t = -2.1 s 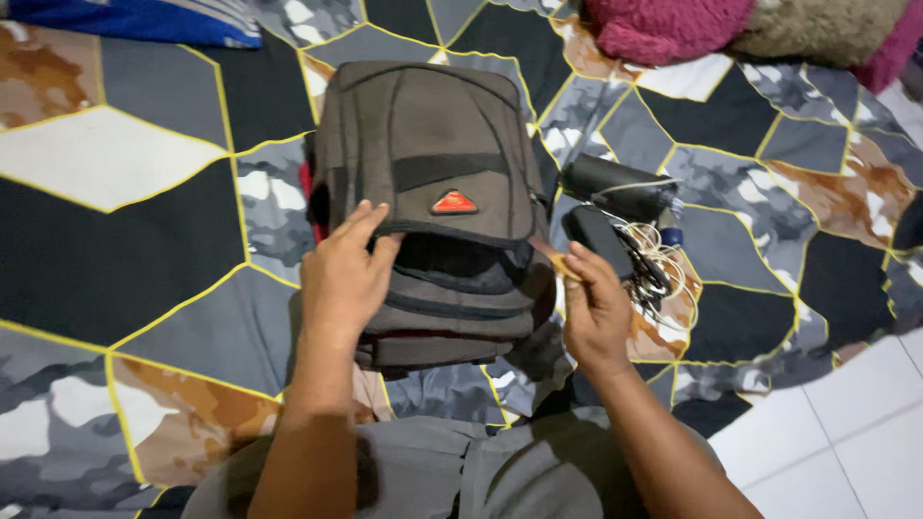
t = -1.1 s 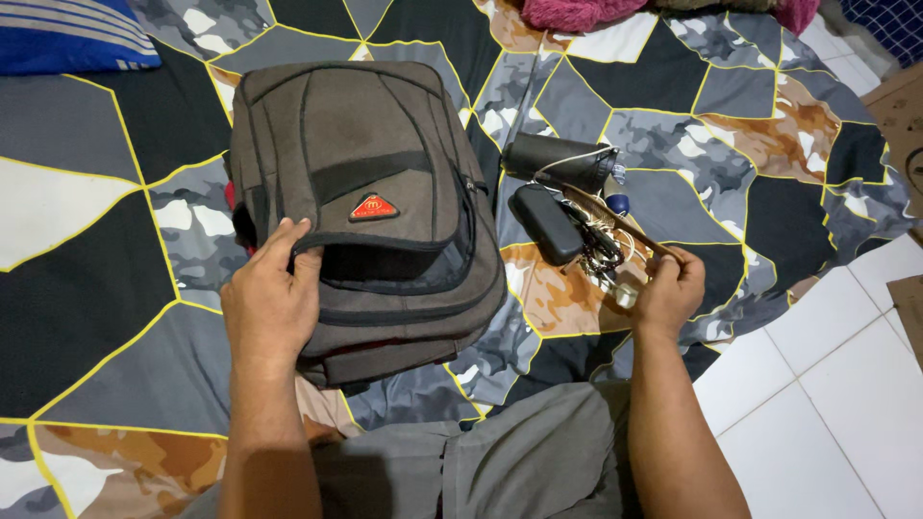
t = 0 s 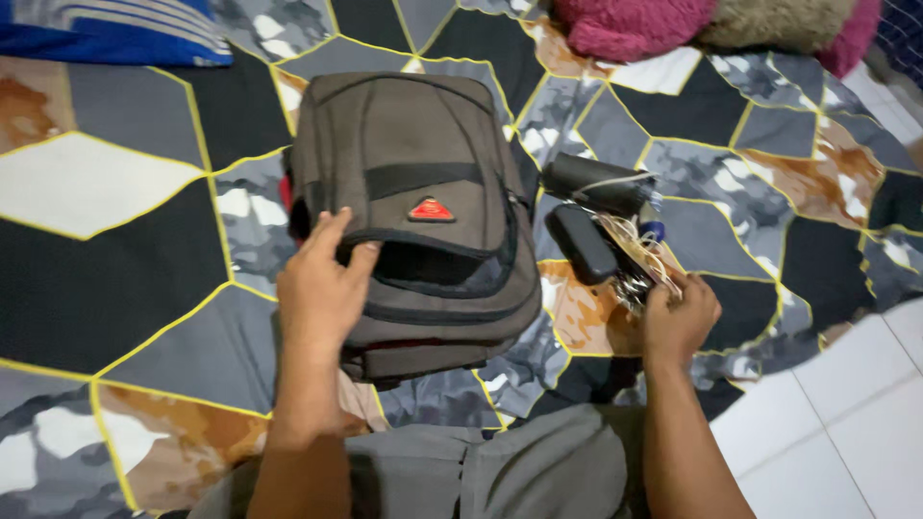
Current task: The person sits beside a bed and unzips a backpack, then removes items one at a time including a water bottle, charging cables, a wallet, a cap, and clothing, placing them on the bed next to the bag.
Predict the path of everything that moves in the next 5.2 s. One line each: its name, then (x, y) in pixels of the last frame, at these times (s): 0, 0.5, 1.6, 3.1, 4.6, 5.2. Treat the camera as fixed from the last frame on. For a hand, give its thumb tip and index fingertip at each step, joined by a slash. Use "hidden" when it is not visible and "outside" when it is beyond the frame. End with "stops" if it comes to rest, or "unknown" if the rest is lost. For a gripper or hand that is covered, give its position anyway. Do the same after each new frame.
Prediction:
left hand: (371, 242)/(343, 209) (376, 236)/(349, 205) (379, 231)/(365, 203) (365, 236)/(341, 198) (352, 242)/(342, 207) (440, 343)/(408, 244)
right hand: (660, 288)/(670, 275) (466, 291)/(462, 262) (389, 148)/(391, 111) (433, 243)/(414, 216) (570, 299)/(570, 263) (515, 290)/(506, 262)

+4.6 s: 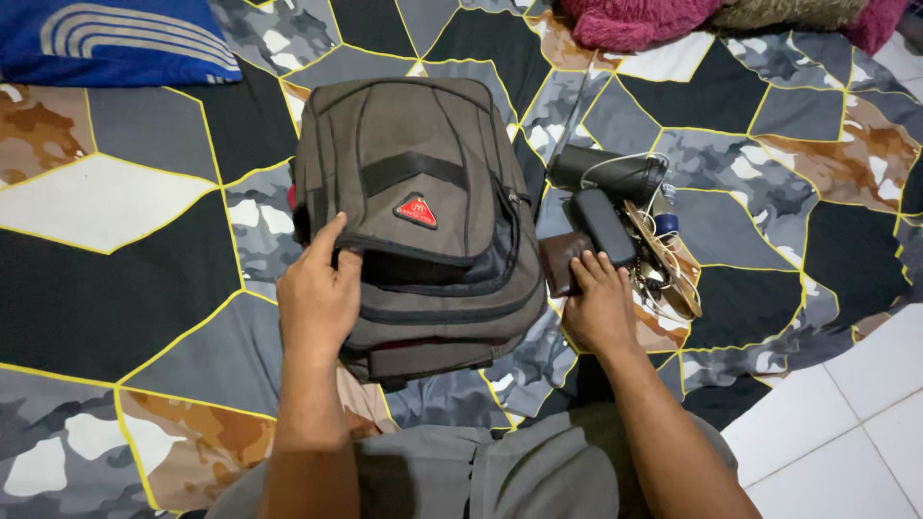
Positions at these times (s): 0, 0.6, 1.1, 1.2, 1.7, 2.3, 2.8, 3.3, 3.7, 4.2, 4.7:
gray-brown backpack with red logo: (414, 219) (418, 220) (416, 223) (419, 223) (425, 225) (428, 229) (432, 226) stops
left hand: (350, 247)/(340, 214) (441, 344)/(406, 248) (457, 348)/(430, 262) (456, 348)/(429, 263) (456, 349)/(429, 263) (461, 340)/(430, 266) (466, 340)/(441, 301) (477, 343)/(477, 324) (474, 340)/(472, 326) (415, 335)/(411, 338) (359, 325)/(355, 326)
right hand: (577, 296)/(577, 259) (518, 289)/(509, 261) (503, 210)/(504, 201) (505, 210)/(507, 204) (536, 229)/(533, 222) (545, 276)/(542, 271) (515, 317)/(523, 318) (478, 343)/(486, 343) (485, 341)/(482, 327) (499, 311)/(499, 297) (502, 295)/(506, 278)

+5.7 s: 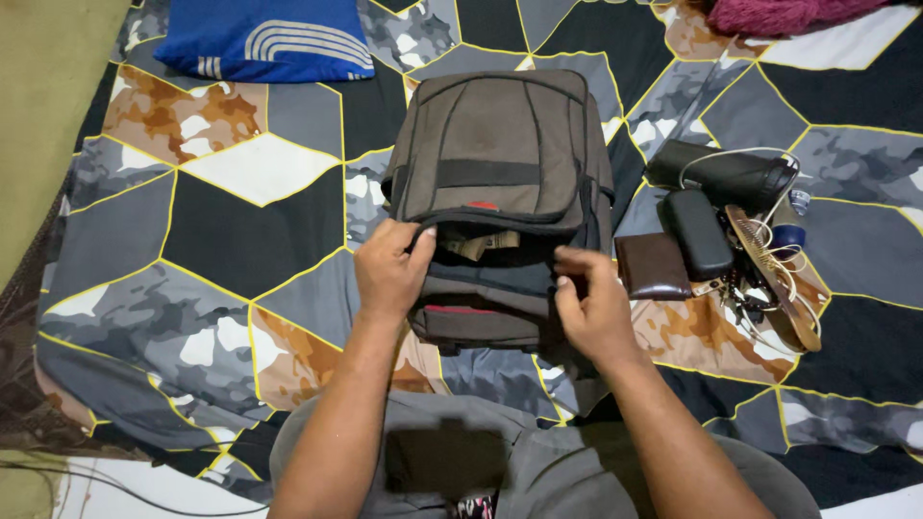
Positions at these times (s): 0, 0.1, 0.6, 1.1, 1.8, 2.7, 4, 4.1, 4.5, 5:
cream patterned cap with navy top: (479, 245) (479, 245) (480, 253) (542, 286) (488, 269) (517, 264) (493, 269) (494, 275) (720, 204) (907, 242)
left hand: (431, 233)/(422, 233) (430, 235)/(422, 235) (432, 247)/(422, 247) (512, 325)/(498, 272) (436, 231)/(446, 217) (512, 324)/(479, 231) (432, 253)/(446, 208) (427, 247)/(446, 210) (480, 293)/(471, 239) (463, 288)/(465, 263)
right hand: (562, 281)/(566, 252) (550, 283)/(549, 266) (508, 250)/(523, 241) (598, 262)/(600, 273) (566, 294)/(551, 284) (545, 322)/(504, 277) (573, 284)/(566, 239) (579, 281)/(567, 238) (812, 204)/(847, 149) (818, 274)/(890, 228)

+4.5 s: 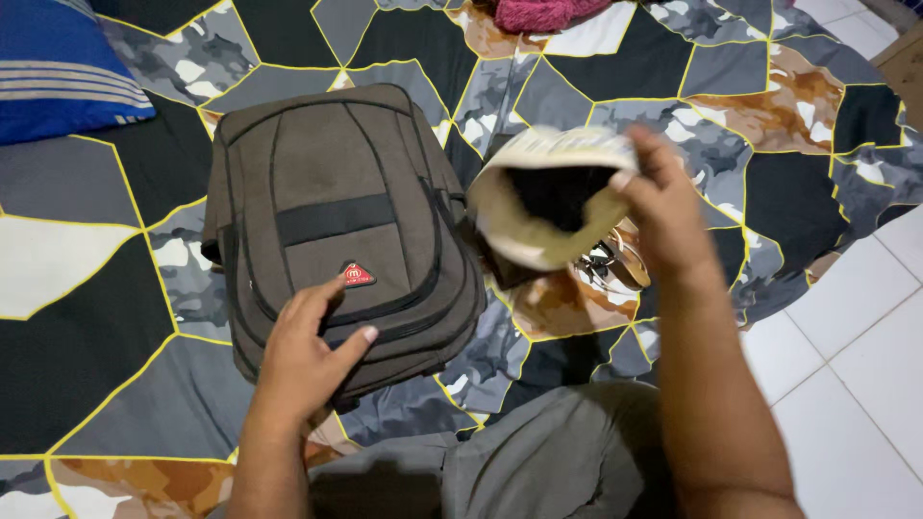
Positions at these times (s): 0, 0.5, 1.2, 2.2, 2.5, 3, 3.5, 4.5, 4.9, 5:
cream patterned cap with navy top: (554, 195) (678, 187) stops
black baseball cap with green logo: hidden hidden hidden hidden hidden hidden (418, 296) (406, 268) (418, 249) (419, 246)
left hand: (367, 335)/(340, 282) (347, 334)/(340, 308) (350, 331)/(339, 311) (298, 302)/(295, 267) (298, 300)/(294, 267) (302, 302)/(298, 270) (325, 305)/(321, 274) (340, 284)/(352, 273) (389, 315)/(332, 251) (371, 295)/(334, 257)
right hand: (617, 180)/(626, 130) (631, 225)/(664, 179) (453, 288)/(438, 269) (328, 200)/(326, 187) (324, 210)/(321, 198) (381, 271)/(371, 256) (462, 284)/(452, 267) (480, 280)/(468, 248) (471, 277)/(467, 256) (474, 273)/(470, 251)

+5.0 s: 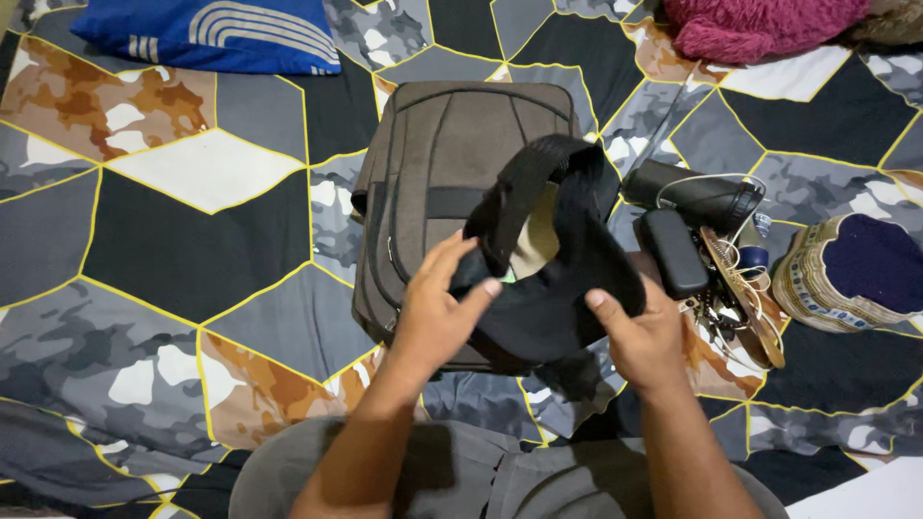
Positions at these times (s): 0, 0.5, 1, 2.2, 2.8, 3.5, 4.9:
black baseball cap with green logo: (548, 252) (534, 255) (528, 268) (505, 249) (494, 267) (474, 283) (832, 236)
left hand: (490, 286)/(467, 239) (425, 247)/(408, 223) (405, 237)/(399, 229) (420, 257)/(447, 230) (365, 317)/(457, 267) (396, 298)/(445, 256) (481, 295)/(474, 282)
right hand: (595, 296)/(595, 272) (605, 288)/(606, 263) (614, 297)/(614, 263) (601, 286)/(609, 256) (591, 290)/(583, 270) (585, 303)/(580, 289) (648, 269)/(650, 259)

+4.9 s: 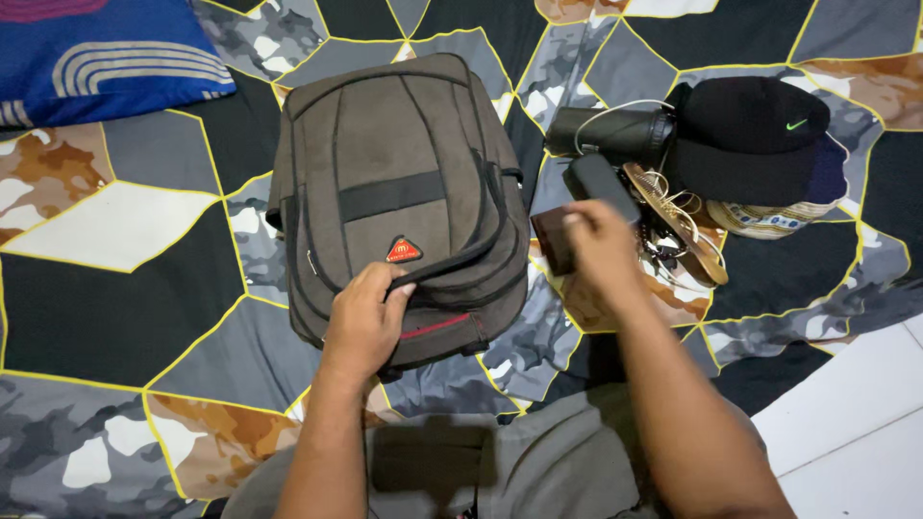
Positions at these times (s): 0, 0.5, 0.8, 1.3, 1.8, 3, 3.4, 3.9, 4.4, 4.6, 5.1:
left hand: (409, 285)/(399, 274) (409, 288)/(398, 275) (411, 288)/(400, 275) (424, 320)/(408, 289) (420, 310)/(413, 292) (430, 315)/(411, 303) (501, 328)/(478, 329) (484, 327)/(477, 322) (451, 331)/(447, 327) (449, 333)/(444, 329) (393, 340)/(388, 340)
right hand: (579, 216)/(580, 206) (521, 190)/(518, 177) (540, 193)/(538, 188) (544, 235)/(543, 224) (545, 240)/(545, 233) (503, 325)/(512, 322) (501, 342)/(514, 331) (502, 331)/(503, 315) (493, 325)/(499, 283) (481, 323)/(498, 309) (476, 275)/(491, 290)

